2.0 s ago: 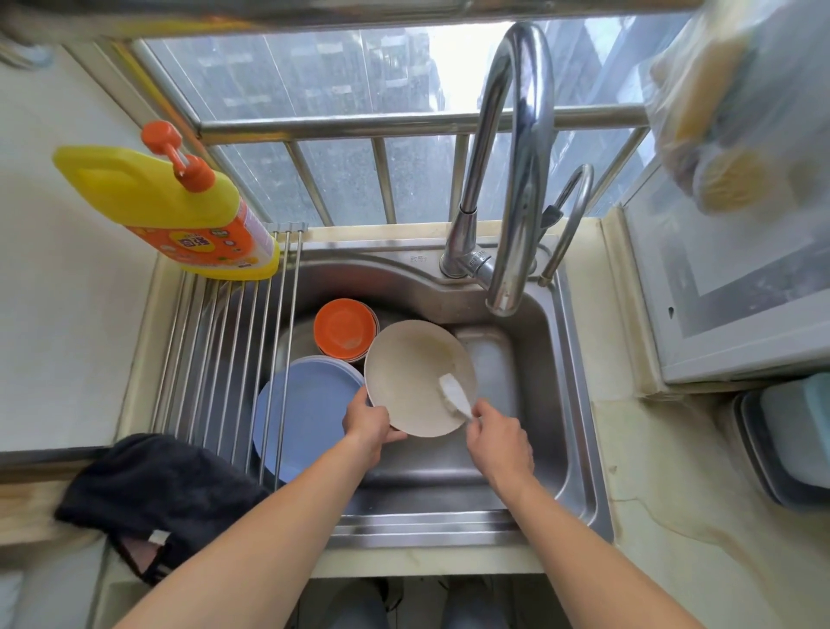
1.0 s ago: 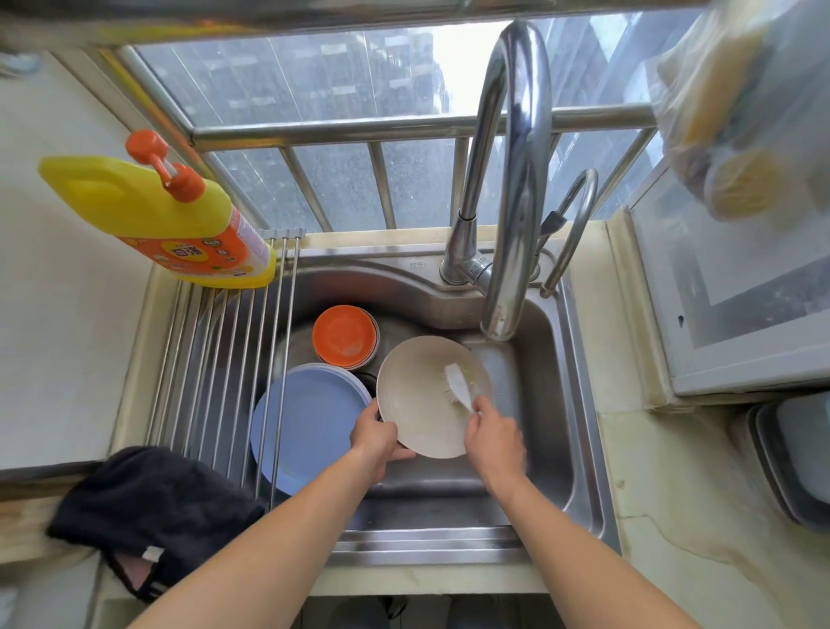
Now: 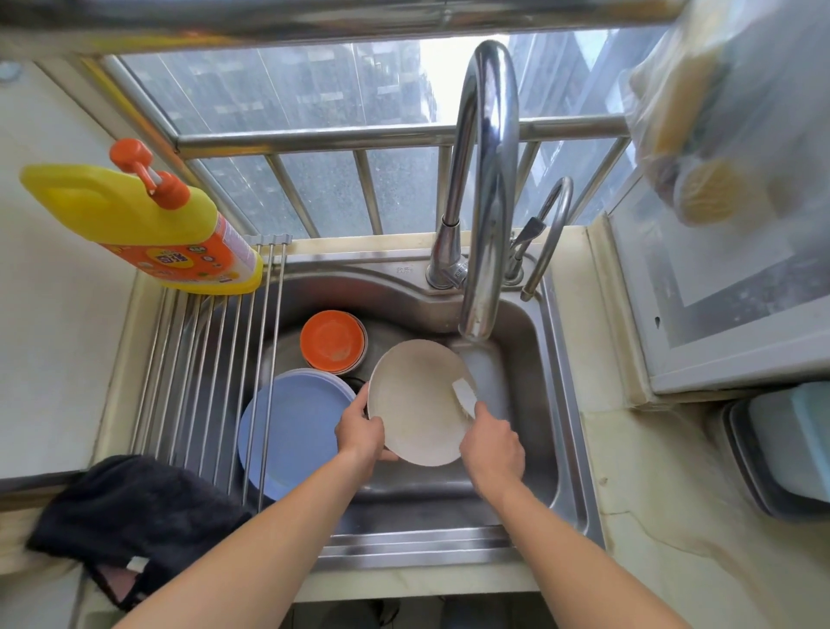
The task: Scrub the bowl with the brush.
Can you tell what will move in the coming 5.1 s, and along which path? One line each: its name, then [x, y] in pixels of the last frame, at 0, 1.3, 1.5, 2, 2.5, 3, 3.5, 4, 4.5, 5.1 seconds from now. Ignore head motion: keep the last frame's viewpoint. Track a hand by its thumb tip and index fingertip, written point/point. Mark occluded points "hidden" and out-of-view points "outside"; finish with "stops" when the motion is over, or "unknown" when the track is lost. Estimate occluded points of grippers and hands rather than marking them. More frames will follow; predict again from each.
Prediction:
beige shallow bowl: [421, 401] [414, 391] [417, 389] [415, 390] [409, 388] [407, 388] [418, 399] [420, 421] [415, 407] [401, 385]
white dish brush: [469, 405] [446, 381] [411, 401] [455, 395] [413, 424] [452, 407] [460, 388] [451, 392] [460, 398] [420, 433]
left hand: [374, 416]/[377, 380] [371, 411]/[370, 373] [369, 411]/[378, 368] [367, 411]/[366, 371] [362, 412]/[360, 369] [364, 406]/[359, 371] [377, 411]/[378, 375] [371, 445]/[379, 402] [368, 419]/[375, 380] [356, 406]/[357, 364]
right hand: [484, 430]/[475, 412] [459, 398]/[456, 401] [435, 414]/[433, 417] [468, 416]/[461, 420] [436, 435]/[438, 439] [467, 423]/[470, 433] [474, 405]/[469, 405] [472, 408]/[463, 397] [478, 423]/[469, 406] [441, 442]/[450, 452]

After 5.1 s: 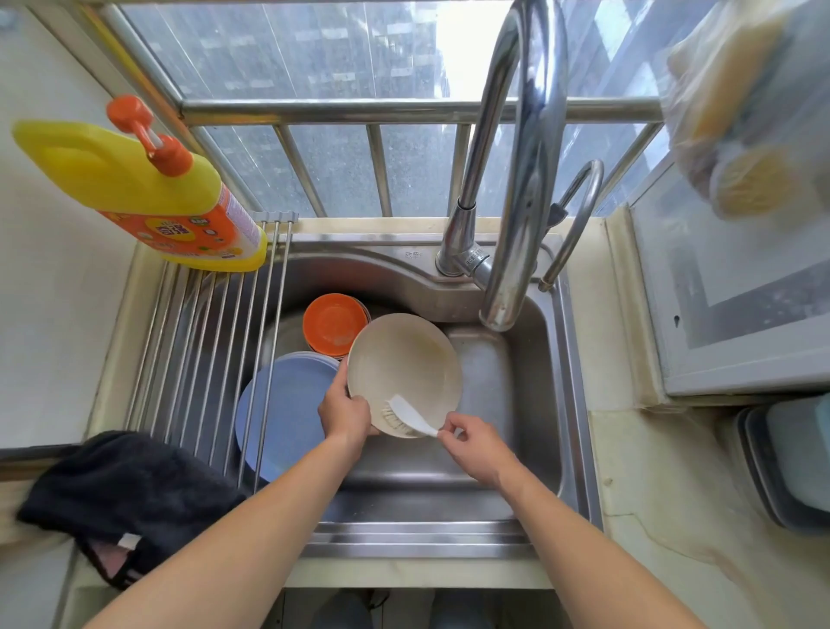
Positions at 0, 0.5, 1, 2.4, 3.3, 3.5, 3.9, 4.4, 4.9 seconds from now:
beige shallow bowl: [405, 374] [420, 387] [425, 393] [394, 417] [387, 414] [382, 422] [381, 416] [380, 428] [381, 425]
white dish brush: [421, 423] [465, 390] [469, 401] [429, 371] [410, 353] [431, 349] [401, 347] [424, 342] [377, 362]
left hand: [357, 392]/[360, 350] [387, 448]/[405, 382] [382, 413]/[399, 419] [375, 408]/[370, 376] [366, 406]/[362, 367] [363, 403]/[356, 365] [359, 405]/[353, 361] [357, 415]/[360, 366] [356, 421]/[367, 363]
right hand: [443, 433]/[452, 444] [483, 406]/[480, 416] [486, 414]/[486, 427] [451, 389]/[442, 392] [434, 374]/[429, 381] [453, 361]/[448, 368] [432, 370]/[425, 376] [447, 360]/[440, 369] [417, 376]/[413, 385]

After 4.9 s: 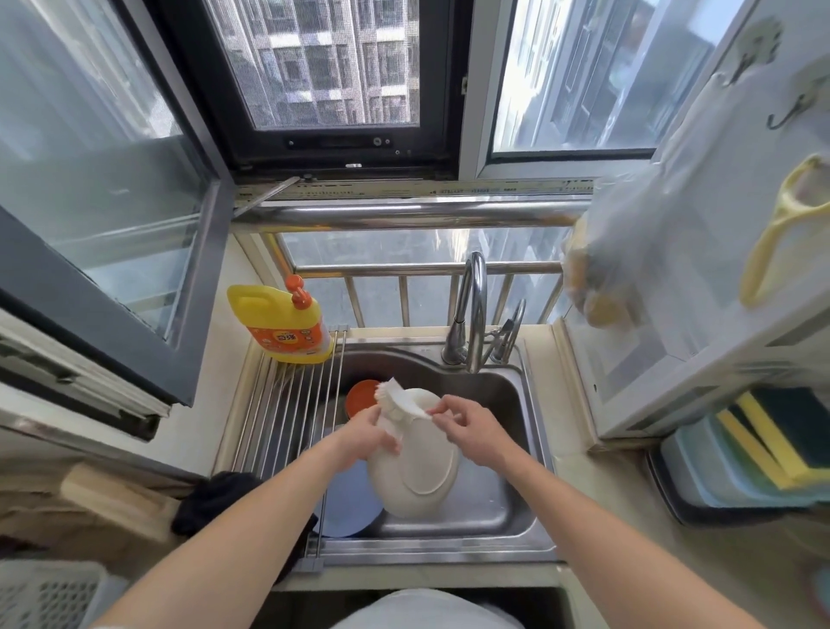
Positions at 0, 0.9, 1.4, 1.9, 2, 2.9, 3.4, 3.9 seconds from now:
beige shallow bowl: [414, 453] [408, 410] [409, 433] [416, 453] [417, 448] [402, 443] [412, 467] [426, 489]
white dish brush: [414, 407] [417, 417] [468, 412] [435, 408] [457, 401] [462, 426] [457, 442] [458, 441]
left hand: [400, 448]/[404, 415] [402, 415]/[391, 400] [390, 431]/[387, 418] [400, 451]/[400, 423] [401, 450]/[398, 422] [397, 445]/[387, 421] [416, 471]/[410, 463] [460, 512]/[447, 509]
right hand: [436, 415]/[434, 420] [435, 423]/[434, 430] [484, 424]/[482, 431] [451, 419]/[449, 423] [469, 412]/[466, 419] [480, 437]/[472, 445] [475, 455]/[476, 465] [475, 455]/[477, 462]

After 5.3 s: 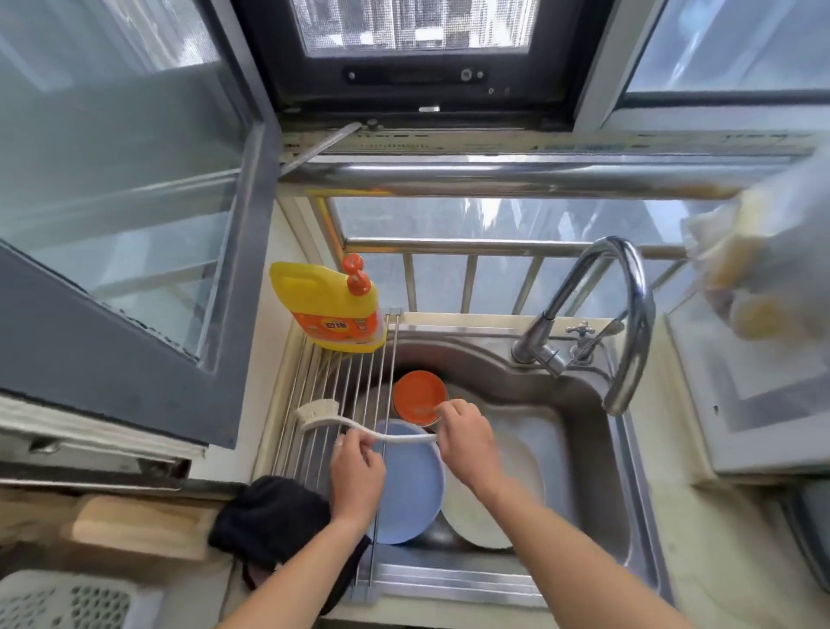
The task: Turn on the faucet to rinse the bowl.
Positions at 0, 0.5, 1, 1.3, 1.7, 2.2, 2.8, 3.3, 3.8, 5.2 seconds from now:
beige shallow bowl: [493, 490] [493, 490] [493, 490] [493, 490] [493, 490] [493, 490] [493, 486] [507, 454] [519, 481] [513, 493]
white dish brush: [363, 429] [383, 423] [372, 415] [358, 392] [342, 398] [336, 409] stops
chrome faucet lever handle: [590, 344] [612, 335] [606, 335] [579, 353] [582, 353] [606, 366] [619, 363] stops
left hand: [368, 452]/[375, 446] [387, 428]/[374, 404] [360, 421]/[363, 426] [350, 412]/[344, 432] [333, 411]/[332, 416] [419, 441]/[425, 428] [473, 527]/[470, 518] [483, 488]/[480, 487] [488, 516]/[497, 489] [467, 442]/[484, 441]
right hand: [447, 429]/[439, 418] [607, 348]/[584, 361] [579, 352]/[582, 353] [576, 358]/[578, 354] [581, 355]/[593, 348] [580, 365]/[580, 367] [550, 477]/[546, 487] [543, 481]/[537, 487] [535, 486]/[529, 494] [509, 476]/[495, 448]

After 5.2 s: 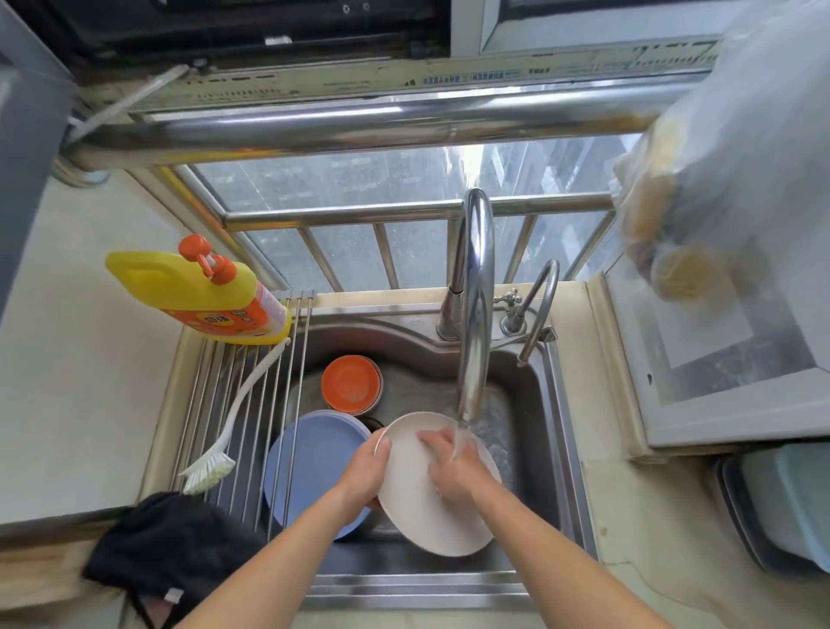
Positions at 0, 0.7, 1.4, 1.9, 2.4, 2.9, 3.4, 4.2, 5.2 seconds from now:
beige shallow bowl: [438, 484] [441, 469] [436, 454] [441, 499] [463, 477] [430, 485] [449, 488] [459, 493] [439, 504]
left hand: [386, 434]/[405, 431] [401, 455]/[398, 460] [433, 447]/[425, 453] [435, 462]/[436, 449] [445, 463]/[438, 411] [440, 431]/[438, 403] [451, 435]/[446, 409] [450, 497]/[456, 474] [456, 491]/[469, 458]
right hand: [436, 466]/[424, 435] [406, 471]/[419, 493] [430, 450]/[443, 441] [430, 455]/[436, 438] [441, 429]/[452, 449] [439, 444]/[434, 455] [449, 448]/[439, 450] [470, 479]/[456, 479] [473, 479]/[460, 473]

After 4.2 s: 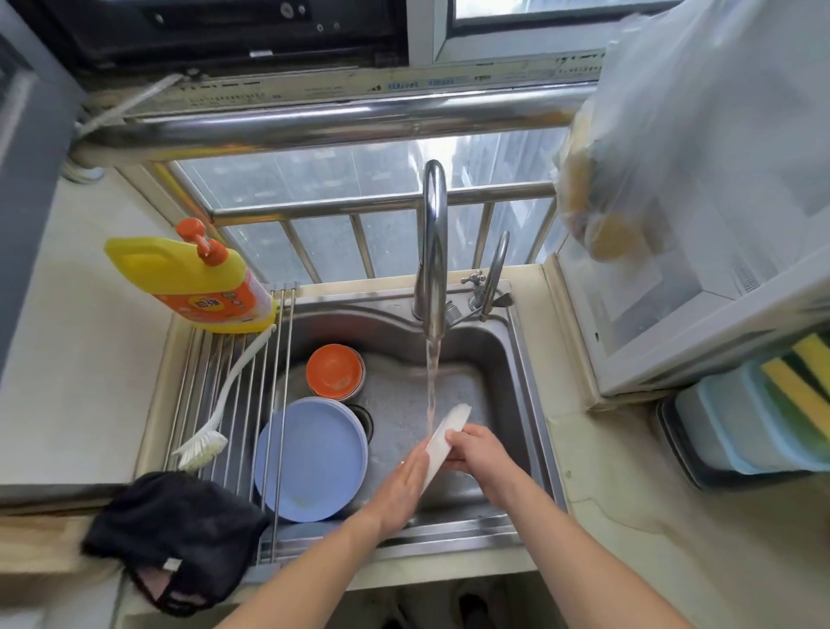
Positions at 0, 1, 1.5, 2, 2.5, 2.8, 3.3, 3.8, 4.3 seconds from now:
beige shallow bowl: [438, 450] [421, 461] [413, 438] [422, 466] [400, 442] [400, 438] [435, 450] [415, 411] [430, 420]
left hand: [430, 455]/[436, 439] [436, 448]/[446, 421] [398, 415]/[424, 429] [372, 434]/[387, 415] [339, 418]/[356, 412] [340, 409]/[355, 399] [371, 416]/[387, 412] [356, 391]/[368, 384] [376, 402]/[386, 372]
right hand: [448, 439]/[435, 440] [451, 439]/[440, 436] [418, 444]/[416, 436] [459, 462]/[460, 453] [366, 459]/[380, 486] [430, 453]/[440, 478] [373, 448]/[370, 421] [445, 420]/[467, 445] [480, 312]/[479, 315]

